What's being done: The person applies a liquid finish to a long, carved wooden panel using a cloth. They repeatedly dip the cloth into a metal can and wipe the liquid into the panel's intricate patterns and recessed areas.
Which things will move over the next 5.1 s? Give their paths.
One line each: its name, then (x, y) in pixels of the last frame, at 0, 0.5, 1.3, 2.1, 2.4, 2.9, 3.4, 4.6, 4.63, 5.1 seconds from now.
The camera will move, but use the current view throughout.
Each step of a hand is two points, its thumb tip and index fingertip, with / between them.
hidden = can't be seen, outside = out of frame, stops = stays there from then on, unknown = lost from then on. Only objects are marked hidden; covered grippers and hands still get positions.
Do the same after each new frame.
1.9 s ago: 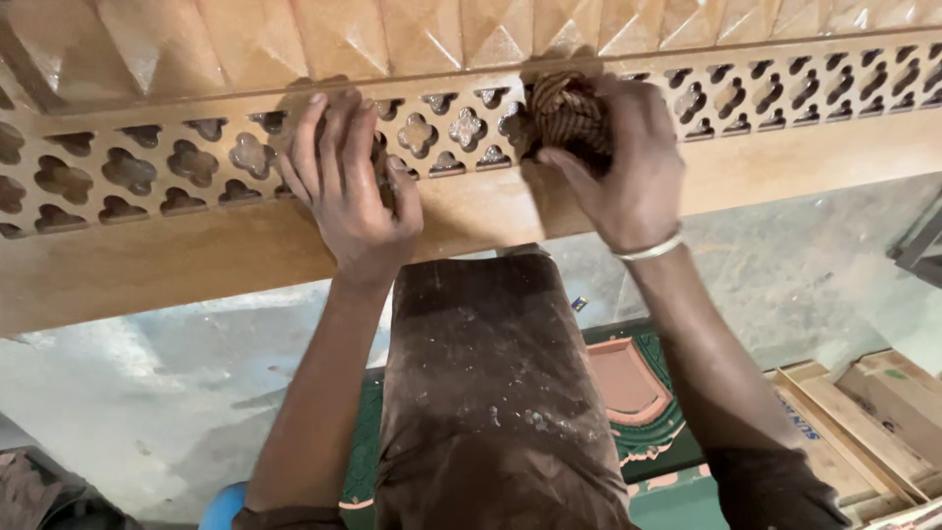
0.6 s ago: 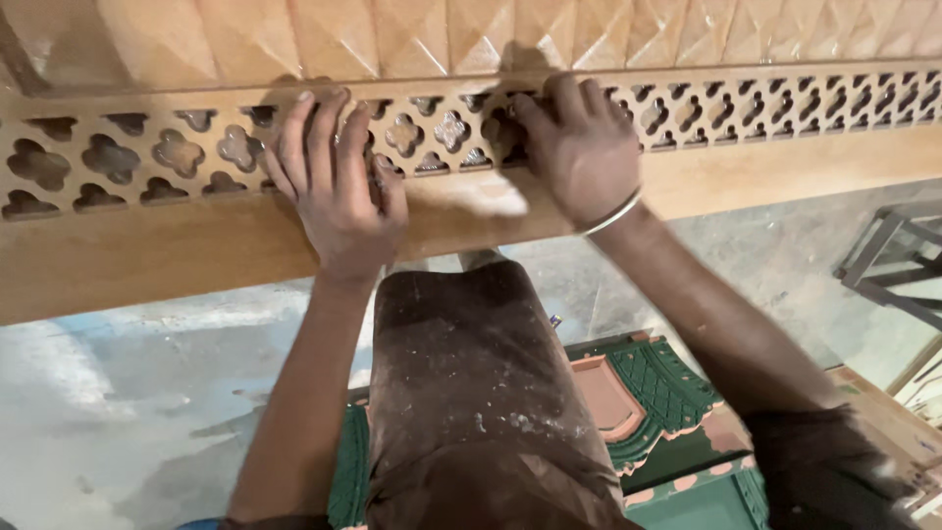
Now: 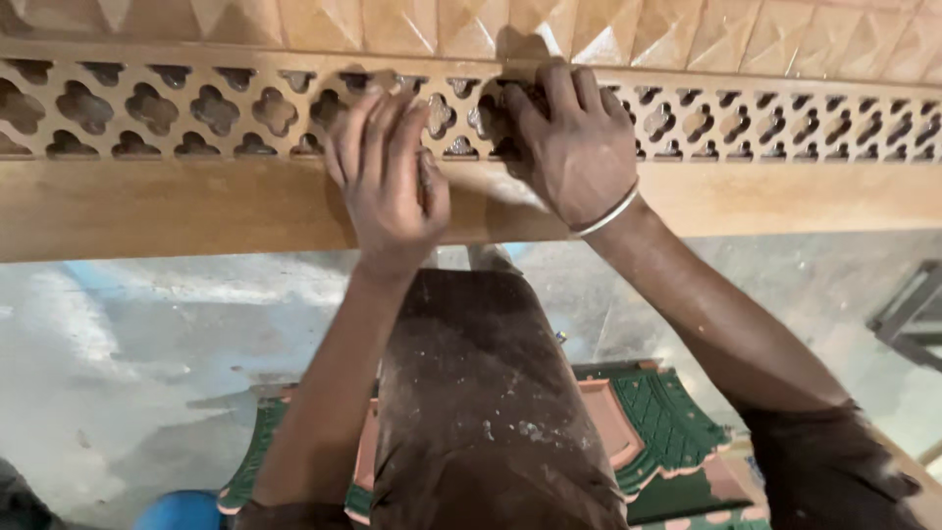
brown striped cloth: (533, 112) (553, 106) (526, 153) (587, 134) (524, 154) (515, 157) (703, 168) (597, 114) (597, 113) (569, 112)
left hand: (421, 150)/(421, 105) (445, 153)/(430, 100) (449, 157)/(441, 109) (447, 155)/(434, 108) (455, 154)/(440, 110) (461, 159)/(460, 108) (473, 162)/(476, 114) (526, 151)/(518, 95) (524, 151)/(517, 94) (516, 148)/(514, 92)
right hand: (529, 124)/(520, 83) (535, 110)/(531, 76) (526, 177)/(523, 141) (568, 151)/(551, 127) (525, 167)/(520, 148) (537, 172)/(527, 145) (682, 153)/(672, 129) (610, 140)/(593, 116) (611, 151)/(594, 113) (581, 115)/(574, 85)

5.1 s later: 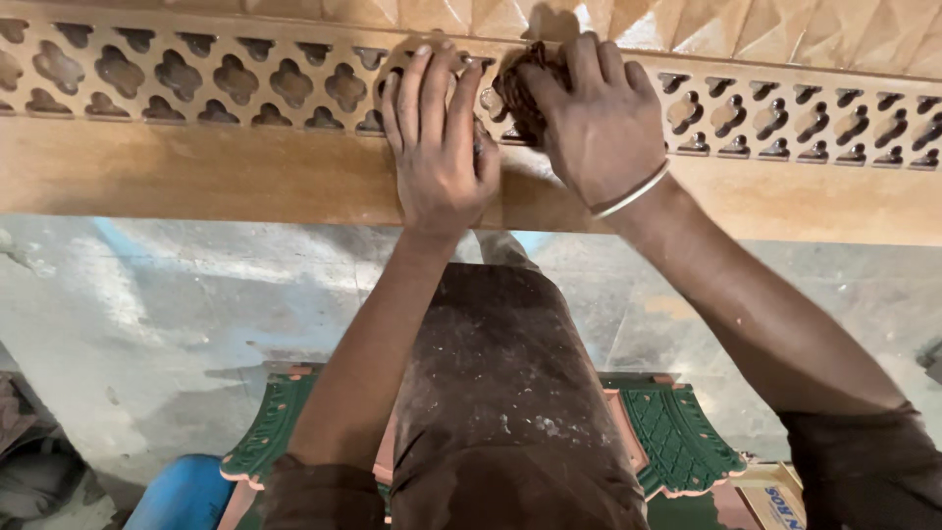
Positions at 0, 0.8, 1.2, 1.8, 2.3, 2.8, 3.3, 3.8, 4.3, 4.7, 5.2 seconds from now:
brown striped cloth: (533, 91) (670, 101) (707, 106) (744, 151) (754, 115) (848, 103) (823, 219) (524, 336) (513, 286) (371, 141) (369, 147)
left hand: (474, 127)/(468, 66) (487, 135)/(482, 69) (502, 136)/(500, 87) (507, 140)/(507, 85) (508, 137)/(510, 84) (506, 132)/(502, 75) (506, 141)/(505, 79) (424, 150)/(417, 97) (228, 138)/(197, 78) (248, 110)/(215, 43) (253, 116)/(211, 41)
right hand: (546, 95)/(536, 62) (657, 134)/(677, 88) (698, 114)/(727, 79) (726, 164)/(744, 118) (742, 132)/(770, 92) (813, 103)/(815, 85) (819, 210)/(841, 183) (559, 316)/(522, 295) (530, 267)/(505, 235) (370, 167)/(369, 123) (380, 186)/(366, 130)

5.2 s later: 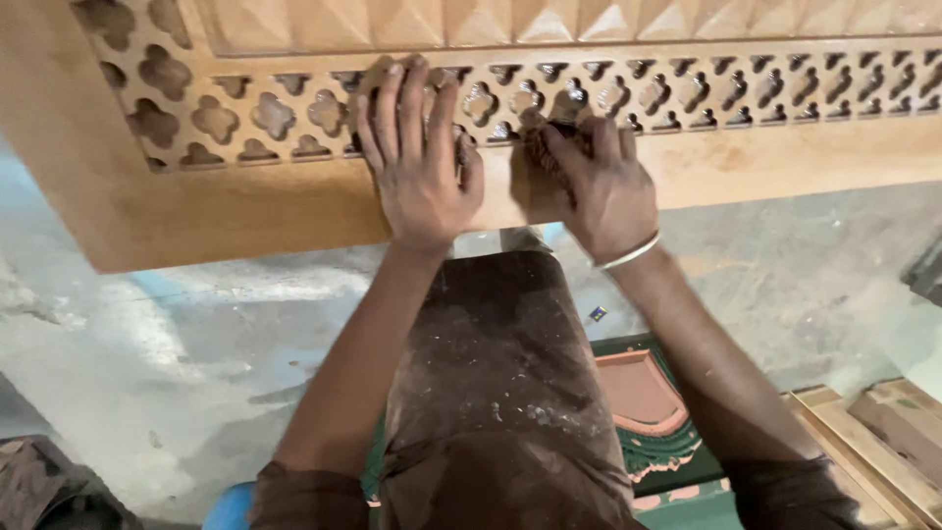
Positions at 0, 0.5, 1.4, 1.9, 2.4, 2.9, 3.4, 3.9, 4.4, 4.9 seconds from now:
brown striped cloth: (556, 150) (558, 146) (569, 138) (618, 193) (513, 151) (286, 119) (292, 119) (296, 103) (298, 105) (391, 94)
left hand: (465, 134)/(446, 71) (463, 137)/(449, 73) (482, 145)/(482, 89) (473, 148)/(477, 92) (251, 115)/(236, 47) (150, 115)/(105, 38) (197, 112)/(173, 50) (213, 123)/(186, 56) (217, 124)/(184, 55) (220, 117)/(179, 49)
right hand: (566, 185)/(556, 135) (555, 175)/(561, 134) (553, 148)/(546, 125) (606, 182)/(610, 150) (505, 151)/(517, 129) (300, 148)/(287, 110) (302, 145)/(281, 106) (324, 88)/(303, 64) (317, 87)/(296, 60) (401, 106)/(388, 75)

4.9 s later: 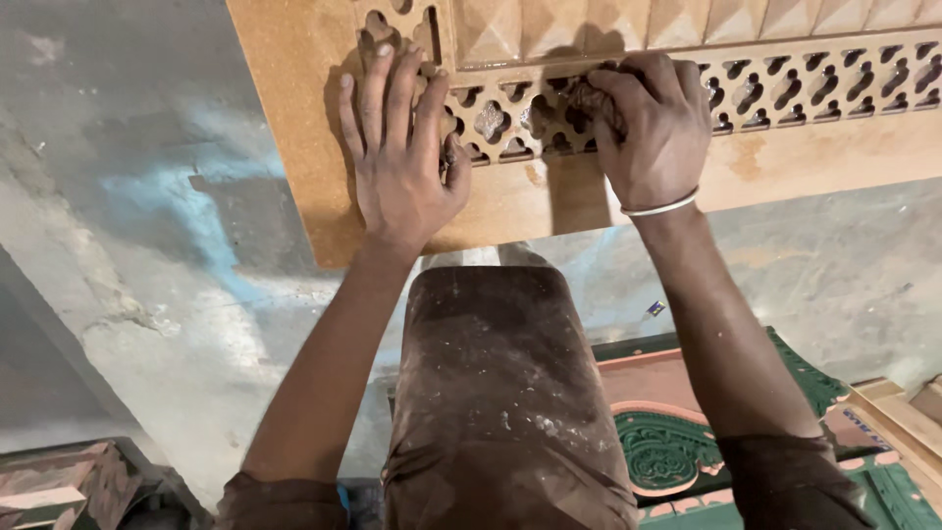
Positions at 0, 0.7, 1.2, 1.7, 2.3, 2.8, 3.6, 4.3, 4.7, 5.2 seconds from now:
brown striped cloth: (598, 100) (471, 93) (470, 59) (475, 20) hidden hidden (927, 154) (879, 183) (851, 192) (805, 187)
left hand: (451, 130)/(439, 72) (440, 137)/(414, 61) (442, 138)/(411, 59) (443, 134)/(415, 58) (452, 127)/(430, 59) (552, 135)/(558, 81) (773, 158)/(767, 118) (757, 157)/(760, 129) (773, 196)/(791, 164) (668, 174)/(675, 133)
right hand: (603, 111)/(602, 84) (498, 80)/(482, 59) (477, 47)/(468, 14) (477, 5)/outside unknown

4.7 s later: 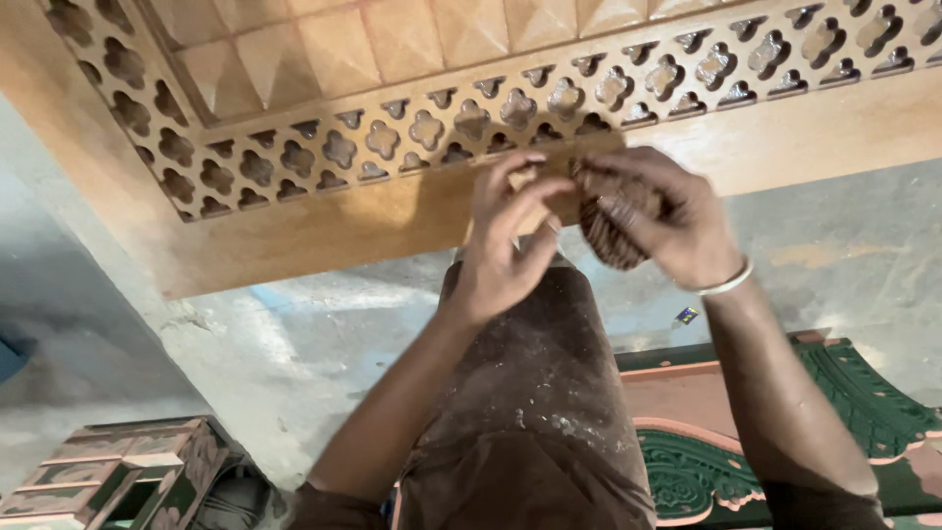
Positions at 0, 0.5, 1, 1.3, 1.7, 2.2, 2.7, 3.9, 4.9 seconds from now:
brown striped cloth: (618, 215) (566, 211) (481, 211) (465, 208) (460, 246) (462, 219) (461, 217) (458, 212) (462, 208)
left hand: (554, 219)/(558, 185) (417, 204)/(408, 165) (392, 212)/(372, 174) (365, 209)/(350, 180) (408, 273)/(414, 229) (374, 219)/(354, 177) (344, 222)/(317, 196) (387, 198)/(330, 148) (380, 161)/(349, 119)
right hand: (612, 203)/(602, 159) (554, 209)/(543, 172) (480, 211)/(459, 169) (460, 207)/(448, 166) (448, 226)/(433, 196) (452, 206)/(439, 168) stops

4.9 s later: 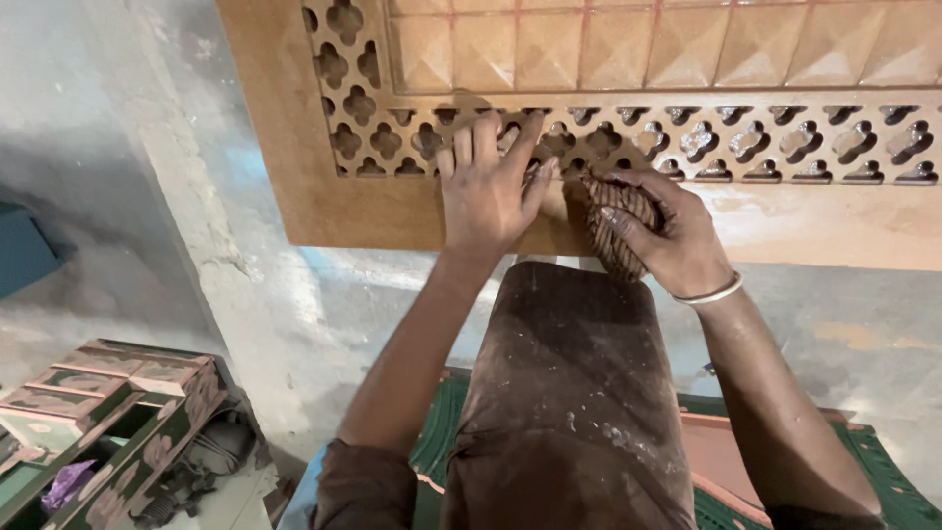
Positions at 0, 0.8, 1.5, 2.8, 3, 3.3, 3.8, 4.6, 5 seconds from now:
brown striped cloth: (623, 224) (663, 236) (757, 263) outside outside outside outside outside outside
left hand: (551, 163)/(531, 116) (546, 160)/(535, 121) (674, 204)/(660, 190) (922, 217)/(907, 145) (906, 205)/(906, 152) (862, 204)/(874, 142) (899, 198)/(931, 153) outside/(933, 142) (903, 202)/outside
right hand: (611, 221)/(610, 180) (650, 231)/(646, 190) (753, 255)/(756, 215) outside outside outside outside outside outside

